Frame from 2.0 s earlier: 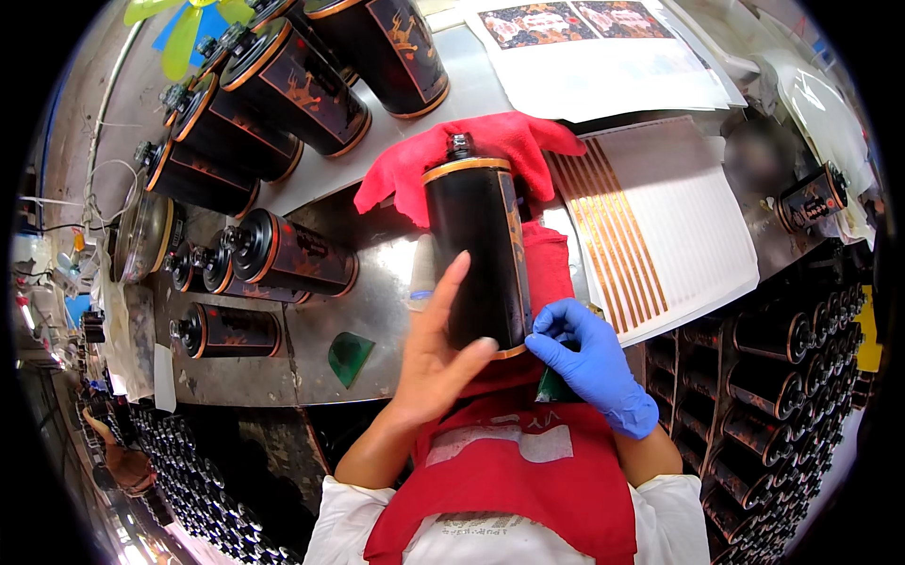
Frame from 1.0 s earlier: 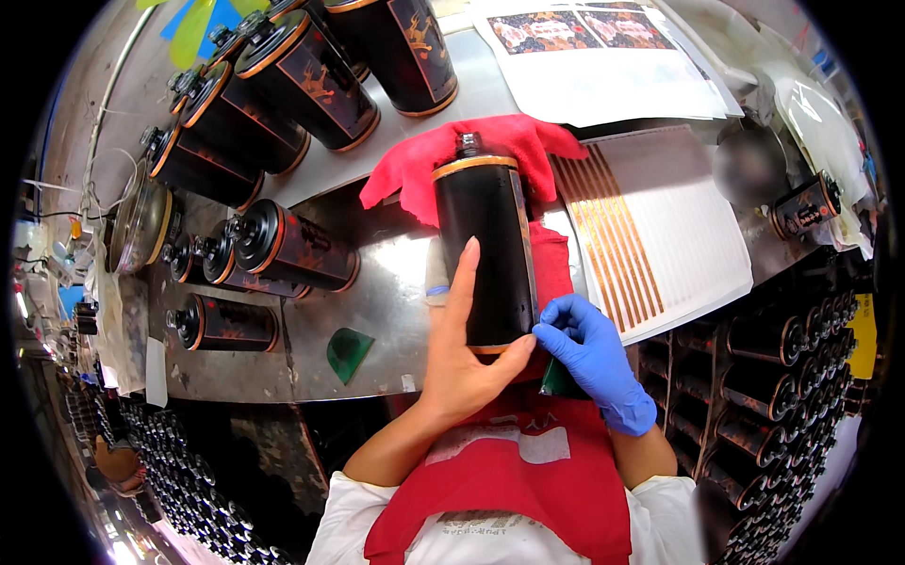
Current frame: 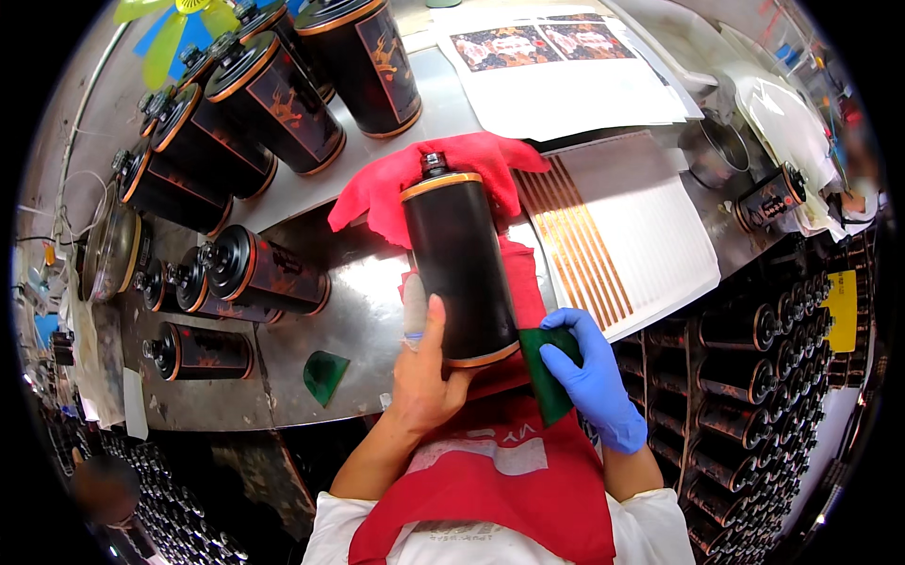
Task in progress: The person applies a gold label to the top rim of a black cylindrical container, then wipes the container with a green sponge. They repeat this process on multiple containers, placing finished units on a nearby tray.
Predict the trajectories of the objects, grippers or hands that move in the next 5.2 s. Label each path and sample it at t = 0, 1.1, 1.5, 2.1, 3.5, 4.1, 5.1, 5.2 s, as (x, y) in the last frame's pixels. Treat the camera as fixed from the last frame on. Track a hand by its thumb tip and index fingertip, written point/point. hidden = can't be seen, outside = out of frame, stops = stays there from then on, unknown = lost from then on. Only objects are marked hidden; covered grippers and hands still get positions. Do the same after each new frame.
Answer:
black bottle with gold bands: (460, 268) (470, 244) (487, 254) (229, 360) (236, 349) stops
black bottle: hidden hidden hidden hidden (403, 400) (458, 263) (436, 226) (436, 226)
large green squeegee: (549, 370) (529, 176) (516, 158) (228, 365) (669, 135) (642, 84) (607, 355) (595, 343)
ornate printed label: (585, 41) (585, 41) (585, 41) (585, 41) (585, 41) (599, 47) (488, 344) (483, 339)
left hand: (465, 356)/(433, 296) (491, 359)/(508, 315) (464, 346)/(438, 301) (211, 491)/(189, 504) (339, 385)/(323, 361) (461, 289)/(398, 232) (327, 375)/(414, 267) (333, 370)/(420, 267)
right hand: (545, 352)/(550, 324) (466, 135)/(467, 134) (446, 146)/(461, 146) (189, 348)/(189, 330) (644, 85)/(649, 83) (630, 50)/(639, 55) (531, 301)/(499, 261) (513, 290)/(484, 258)

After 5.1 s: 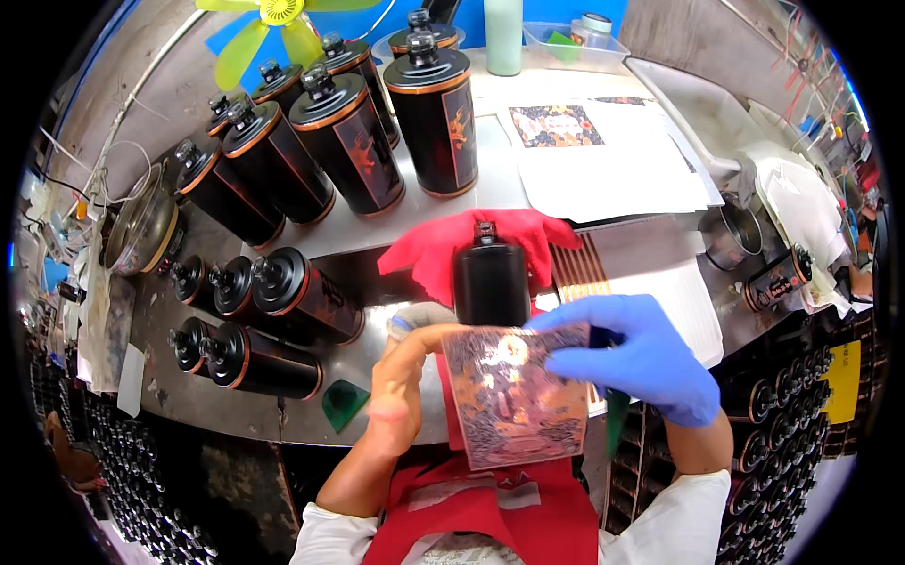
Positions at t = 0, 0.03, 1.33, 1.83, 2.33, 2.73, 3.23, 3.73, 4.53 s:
black bottle: (491, 292) (491, 292) (491, 292) (489, 321) (490, 330) (491, 322) (490, 318) (482, 316) (482, 334)
large green squeegee: (617, 412) (607, 403) (559, 322) (569, 423) (568, 425) (545, 422) (541, 402) (541, 392) hidden
ornate printed label: (519, 395) (514, 391) (497, 325) (497, 327) (496, 330) (494, 328) (493, 328) (488, 326) (486, 334)
left hand: (381, 403)/(458, 321) (387, 399)/(462, 322) (450, 278)/(440, 266) (486, 360)/(473, 296) (481, 351)/(470, 285) (481, 338)/(471, 280) (467, 289)/(450, 267) (457, 279)/(446, 267) (471, 354)/(471, 300)
right hand: (561, 363)/(538, 328) (546, 353)/(525, 323) (522, 270)/(528, 266) (531, 372)/(538, 370) (531, 378)/(538, 376) (524, 377)/(541, 311) (495, 358)/(523, 273) (522, 337)/(537, 267) (495, 440)/(544, 341)

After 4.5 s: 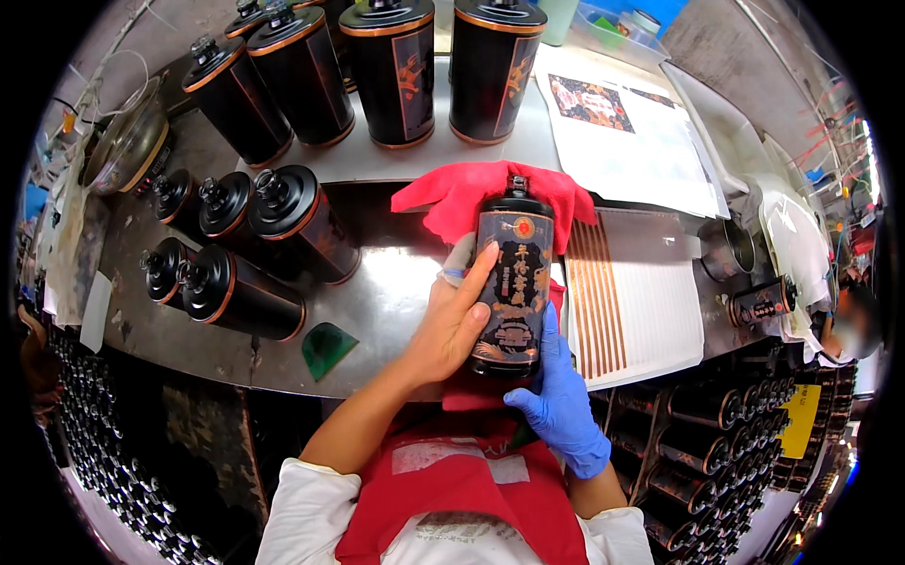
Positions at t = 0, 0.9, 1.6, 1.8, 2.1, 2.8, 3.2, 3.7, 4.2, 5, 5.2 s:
large green squeegee: hidden hidden (537, 239) (542, 189) (531, 223) (559, 268) (514, 408) (571, 284) (563, 284) (574, 285) (564, 274)
small rounded green squeegee: (327, 349) (327, 349) (327, 349) (327, 349) (327, 349) (332, 339) (341, 357) (481, 275) (456, 265) (453, 277) (486, 261)
left hand: (486, 307)/(490, 251) (493, 260)/(475, 218) (484, 303)/(466, 238) (486, 312)/(470, 237) (477, 306)/(470, 240) (340, 349)/(316, 316) (355, 346)/(340, 324) (488, 261)/(473, 240) (453, 242)/(444, 233) (452, 256)/(438, 244) (499, 243)/(483, 224)
right hand: (496, 403)/(554, 307) (544, 356)/(546, 318) (540, 245)/(536, 210) (541, 202)/(539, 164) (551, 241)/(543, 225) (559, 285)/(569, 259) (535, 430)/(515, 418) (568, 274)/(587, 239) (568, 266)/(565, 251) (582, 269)/(585, 249) (563, 271)/(573, 238)

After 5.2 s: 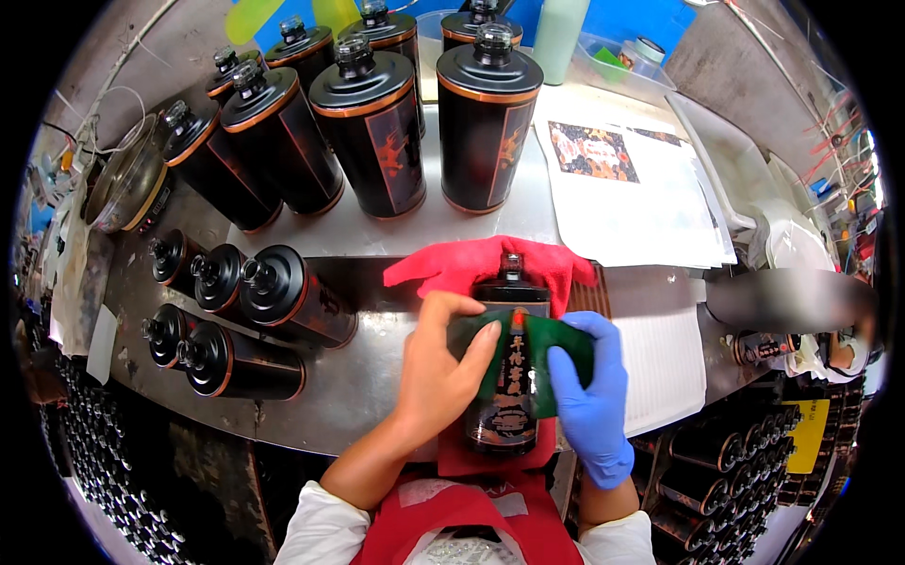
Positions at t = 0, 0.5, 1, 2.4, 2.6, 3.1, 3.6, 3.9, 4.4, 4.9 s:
large green squeegee: (557, 359) (559, 359) (558, 367) (530, 434) (537, 401) (498, 473) (551, 452) (485, 469) (476, 418) (485, 405)
small rounded green squeegee: (478, 350) (452, 344) (459, 367) (375, 390) (388, 392) (382, 397) stops
left hand: (492, 329)/(475, 310) (461, 321)/(444, 310) (466, 346)/(448, 332) (379, 378)/(369, 367) (410, 397)/(389, 361) (486, 432)/(451, 360) (504, 440)/(462, 381) (498, 436)/(461, 383) (499, 446)/(447, 381) (508, 440)/(451, 372)
right hand: (557, 356)/(569, 321) (564, 349)/(571, 322) (562, 354)/(569, 327) (540, 444)/(552, 440) (542, 410)/(545, 389) (511, 488)/(511, 483) (529, 452)/(544, 444) (495, 483)/(492, 474) (487, 437)/(471, 418) (488, 423)/(480, 402)

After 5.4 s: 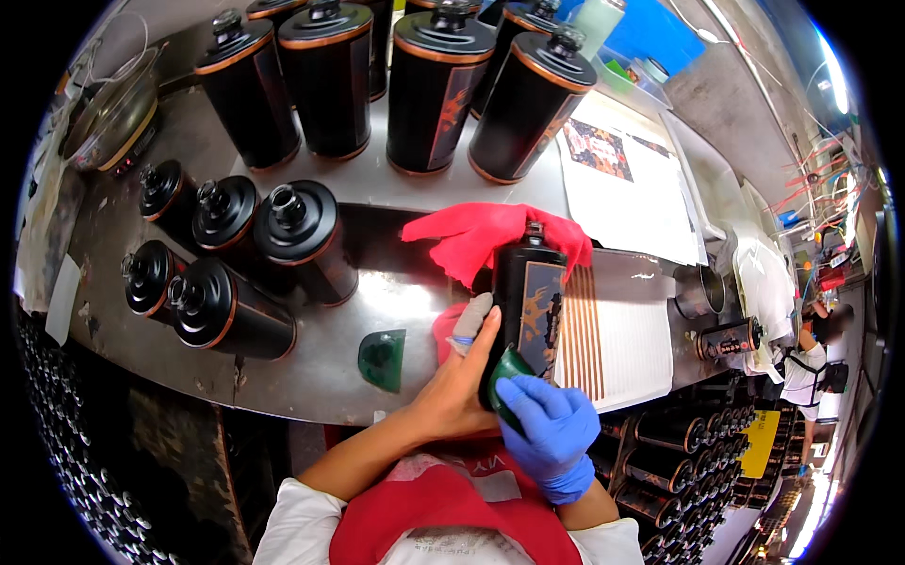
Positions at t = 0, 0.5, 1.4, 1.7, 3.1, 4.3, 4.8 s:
black bottle: (526, 319) (525, 323) (525, 326) (526, 326) (552, 318) (535, 325) (527, 327)
large green squeegee: (508, 381) (582, 395) (537, 298) (604, 307) (590, 250) (523, 421) (507, 441)
ornate printed label: (540, 321) (537, 328) (535, 345) (537, 330) (544, 324) (527, 329) (529, 330)
left hand: (517, 419)/(494, 310) (521, 344)/(493, 276) (511, 339)/(492, 276) (525, 313)/(490, 264) (541, 360)/(504, 257) (501, 453)/(478, 323) (498, 416)/(465, 330)
right hand: (510, 403)/(506, 385) (565, 400)/(587, 384) (548, 303)/(545, 277) (610, 309)/(624, 274) (583, 262)/(594, 246) (530, 428)/(538, 412) (525, 457)/(517, 446)

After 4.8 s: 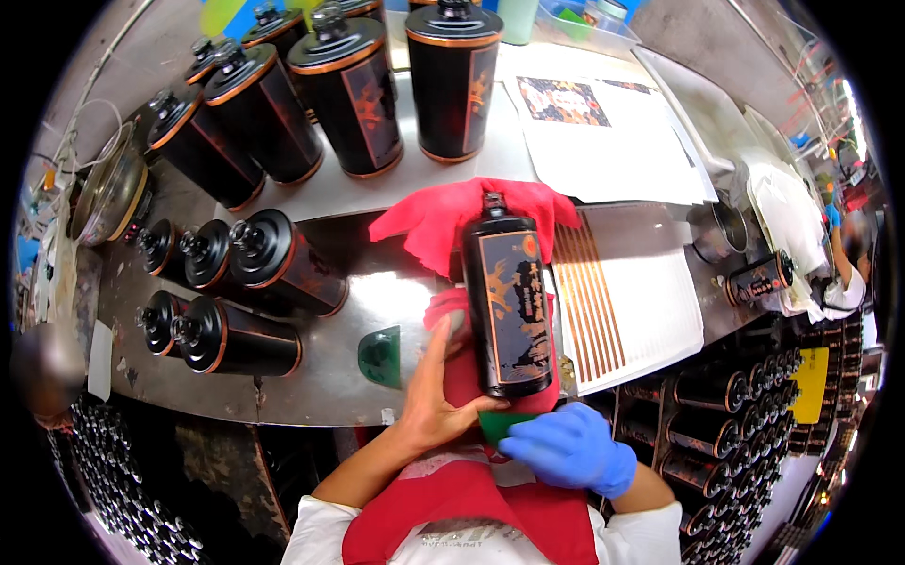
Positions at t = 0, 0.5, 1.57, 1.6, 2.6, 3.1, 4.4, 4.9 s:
black bottle: (506, 304) (505, 303) (499, 305) (499, 305) (499, 305) (499, 305) (500, 307) (477, 315)
large green squeegee: (505, 427) (620, 391) (663, 434) (666, 435) (674, 300) (666, 293) (639, 292) (622, 289)
ornate printed label: (515, 307) (500, 307) (513, 307) (513, 307) (513, 307) (513, 307) (515, 310) (476, 322)
thin gold strip: hidden hidden (638, 351) (637, 349) (556, 239) (552, 239) (544, 243) (525, 245)
left hand: (501, 400)/(447, 317) (485, 376)/(452, 309) (496, 405)/(444, 317) (501, 409)/(453, 320) (464, 236)/(461, 234) (463, 234)/(458, 233) (452, 232)/(435, 234) (503, 420)/(474, 327)
right hand: (530, 442)/(514, 432) (625, 355)/(645, 355) (660, 388)/(659, 384) (660, 390)/(661, 385) (663, 242)/(658, 246) (657, 234)/(651, 239) (627, 239)/(623, 246) (602, 237)/(600, 244)

